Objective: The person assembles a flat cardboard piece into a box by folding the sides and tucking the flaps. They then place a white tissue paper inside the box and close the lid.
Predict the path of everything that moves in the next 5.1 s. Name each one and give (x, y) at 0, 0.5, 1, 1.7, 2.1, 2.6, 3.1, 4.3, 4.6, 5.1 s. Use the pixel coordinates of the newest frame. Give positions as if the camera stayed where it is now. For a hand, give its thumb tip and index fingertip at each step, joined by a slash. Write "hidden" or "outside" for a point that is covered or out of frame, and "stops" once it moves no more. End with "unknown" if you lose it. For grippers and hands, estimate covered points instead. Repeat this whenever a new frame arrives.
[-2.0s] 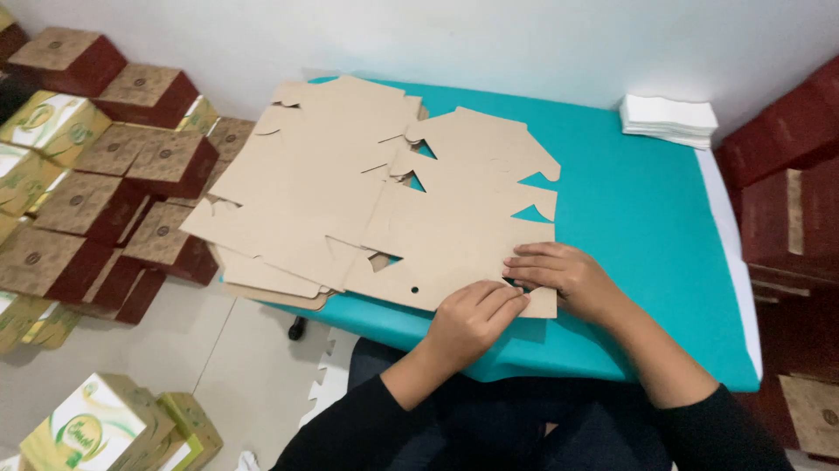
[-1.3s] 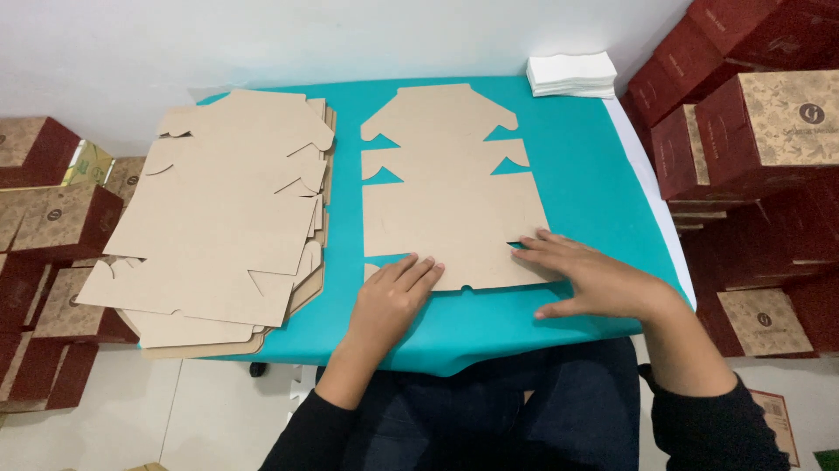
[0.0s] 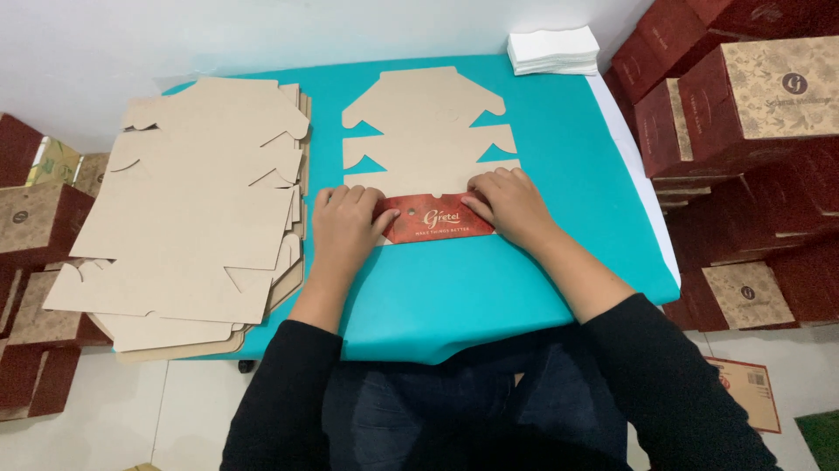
red and tan cardboard box blank: (431, 162) (433, 164) (432, 165) (431, 169) (440, 169) (438, 180) (433, 154) stops
left hand: (392, 212)/(378, 200) (390, 216)/(379, 189) (450, 276)/(416, 229) (431, 272)/(386, 229) (377, 236)/(368, 233) (354, 222)/(344, 208) (378, 156)/(334, 127) (403, 204)/(391, 167) (403, 204)/(389, 166) (397, 204)/(352, 155)
right hand: (466, 198)/(471, 187) (429, 254)/(417, 232) (457, 256)/(443, 231) (507, 248)/(510, 214) (531, 241)/(539, 215) (526, 217)/(522, 206) (491, 136)/(520, 97) (429, 221)/(418, 209) (473, 212)/(463, 205) (505, 206)/(496, 187)

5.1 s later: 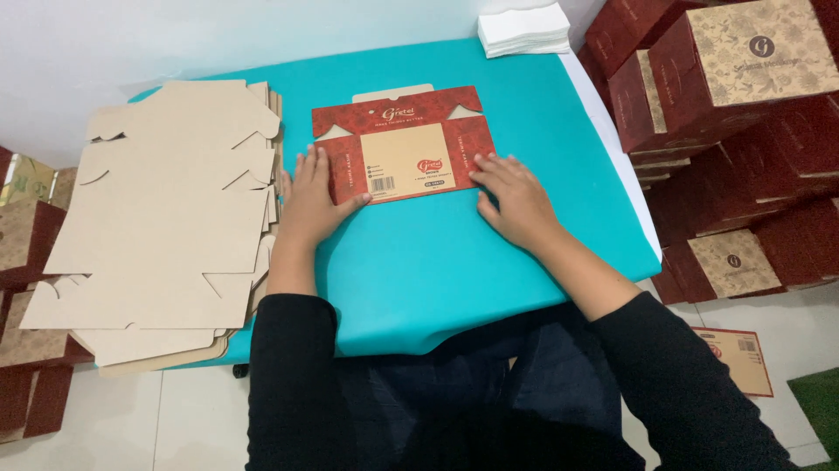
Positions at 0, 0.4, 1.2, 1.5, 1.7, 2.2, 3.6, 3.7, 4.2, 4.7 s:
red and tan cardboard box blank: (404, 145) (410, 148) (432, 140) (424, 143) (416, 142) (408, 139) (412, 140) (414, 139) (410, 126) (426, 224)
left hand: (372, 199)/(324, 153) (344, 171)/(315, 139) (376, 175)/(337, 129) (374, 180)/(330, 140) (371, 184)/(330, 141) (386, 206)/(361, 155) (384, 213)/(361, 160) (386, 212)/(362, 158) (307, 56)/(289, 67) (281, 281)/(276, 270)
right hand: (481, 193)/(471, 175) (485, 177)/(501, 151) (505, 159)/(501, 149) (484, 156)/(504, 148) (485, 162)/(523, 98) (421, 209)/(406, 193) (503, 134)/(512, 117) (492, 129)/(503, 113) (508, 124)/(507, 111) (496, 240)/(481, 205)

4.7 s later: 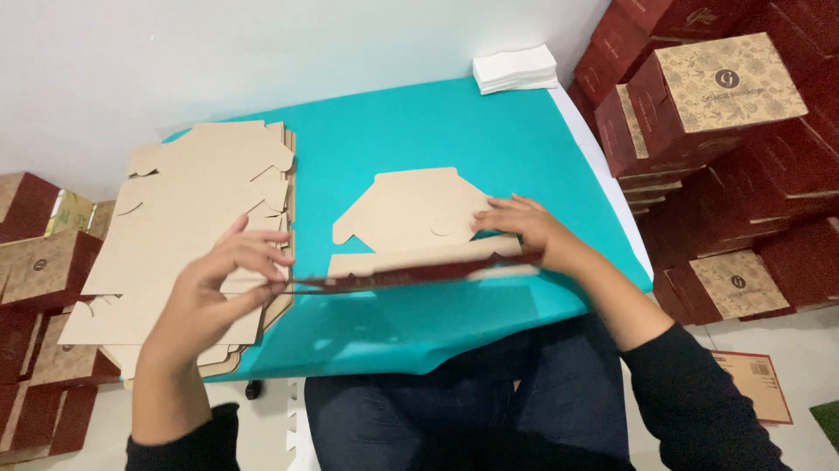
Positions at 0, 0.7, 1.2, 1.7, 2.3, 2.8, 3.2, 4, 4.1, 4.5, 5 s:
red and tan cardboard box blank: (419, 242) (431, 240) (429, 222) (430, 213) (430, 211) (428, 211) (426, 209) stops
left hand: (286, 292)/(282, 281) (298, 203)/(310, 191) (326, 285)/(341, 276) (332, 282)/(321, 263) (335, 274)/(324, 263) (343, 276)/(346, 268) (356, 274)/(349, 266) (385, 293)/(366, 264) (393, 297)/(373, 263) (404, 289)/(377, 266) (393, 285)/(377, 264)
right hand: (489, 258)/(474, 225) (497, 273)/(471, 257) (456, 273)/(454, 246) (360, 275)/(370, 268) (354, 284)/(344, 281) (386, 273)/(372, 272) (449, 250)/(426, 243) (441, 245)/(455, 245) (439, 243)/(454, 244) (433, 243)/(439, 224) (399, 271)/(399, 264)

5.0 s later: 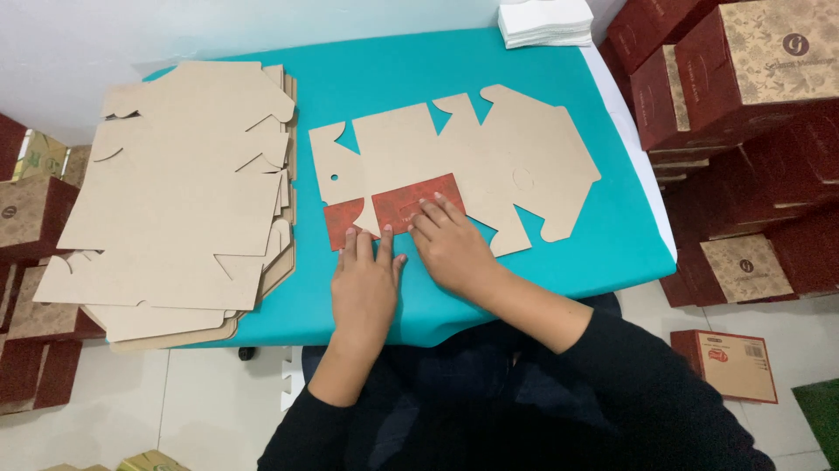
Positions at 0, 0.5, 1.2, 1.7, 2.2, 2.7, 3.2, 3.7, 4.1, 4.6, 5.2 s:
red and tan cardboard box blank: (450, 166) (451, 165) (452, 161) (453, 160) (451, 158) (452, 157) (452, 158) (447, 151) (448, 149) (442, 150) (439, 149)
left hand: (405, 252)/(389, 229) (410, 246)/(390, 228) (450, 210)/(440, 200) (454, 214)/(443, 204) (461, 222)/(462, 213) (468, 220)/(461, 215) (457, 215)/(457, 214) (448, 201)/(447, 204) (488, 199)/(486, 181) (493, 205)/(489, 198) (506, 212)/(506, 194)
right hand: (413, 238)/(412, 231) (482, 221)/(471, 218) (519, 216)/(506, 200) (521, 214)/(507, 200) (504, 196)/(512, 194) (490, 212)/(483, 211) (518, 198)/(515, 204) (584, 205)/(560, 174) (577, 203)/(558, 180) (572, 194)/(562, 187) (552, 183)/(541, 176)

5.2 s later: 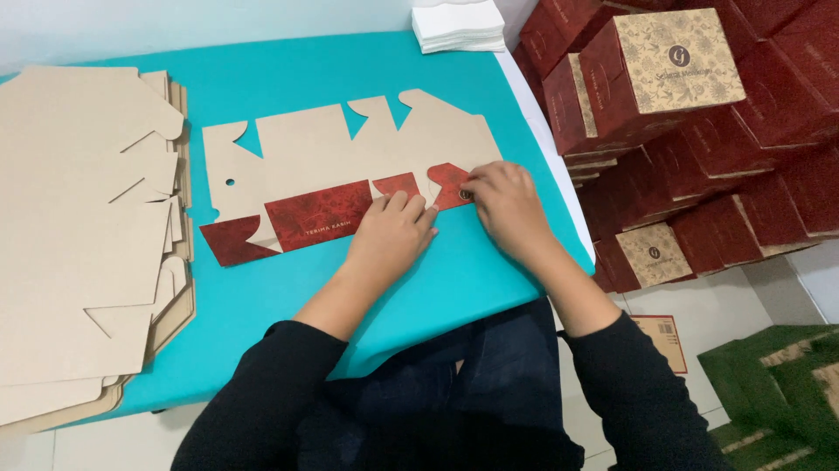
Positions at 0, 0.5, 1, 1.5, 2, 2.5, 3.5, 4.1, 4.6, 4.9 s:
red and tan cardboard box blank: (357, 167) (359, 170) (360, 168) (374, 167) (357, 206) (362, 203) (362, 197) (368, 198) (381, 210) (382, 205)
left hand: (433, 230)/(431, 211) (436, 233)/(431, 211) (426, 218)/(431, 211) (426, 246)/(423, 217) (375, 333)/(357, 277) (355, 346)/(344, 303) (345, 320)/(341, 303) (364, 332)/(359, 327) (224, 292)/(218, 268) (239, 282)/(228, 224)
right hand: (476, 197)/(465, 190) (470, 210)/(463, 202) (502, 191)/(498, 175) (443, 267)/(449, 272) (415, 333)/(404, 299) (407, 328)/(400, 297) (427, 322)/(412, 297) (427, 299)/(418, 291) (369, 294)/(356, 248) (338, 271)/(347, 220)

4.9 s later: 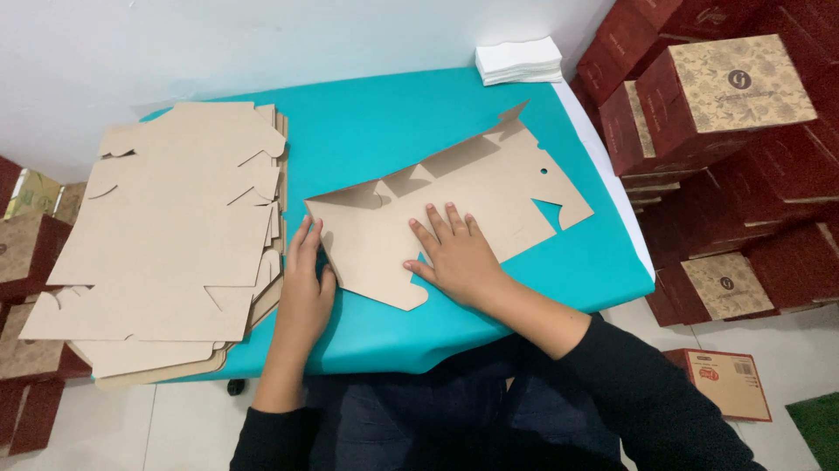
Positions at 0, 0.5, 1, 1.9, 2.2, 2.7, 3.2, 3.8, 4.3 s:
red and tan cardboard box blank: (446, 209) (446, 206) (451, 200) (451, 205) (448, 204) (457, 198) (461, 192) stops
left hand: (324, 267)/(320, 218) (360, 289)/(331, 235) (371, 293)/(350, 266) (351, 275)/(343, 265) (350, 276)/(344, 266) (391, 272)/(385, 248) (385, 253)/(387, 243) (411, 260)/(416, 236) (424, 266)/(423, 239)
right hand: (405, 266)/(413, 223) (407, 242)/(411, 215) (415, 263)/(409, 254) (363, 286)/(359, 283) (393, 261)/(398, 260) (451, 234)/(431, 225) (467, 249)/(449, 226) (450, 221)/(453, 221) (446, 226)/(442, 223)

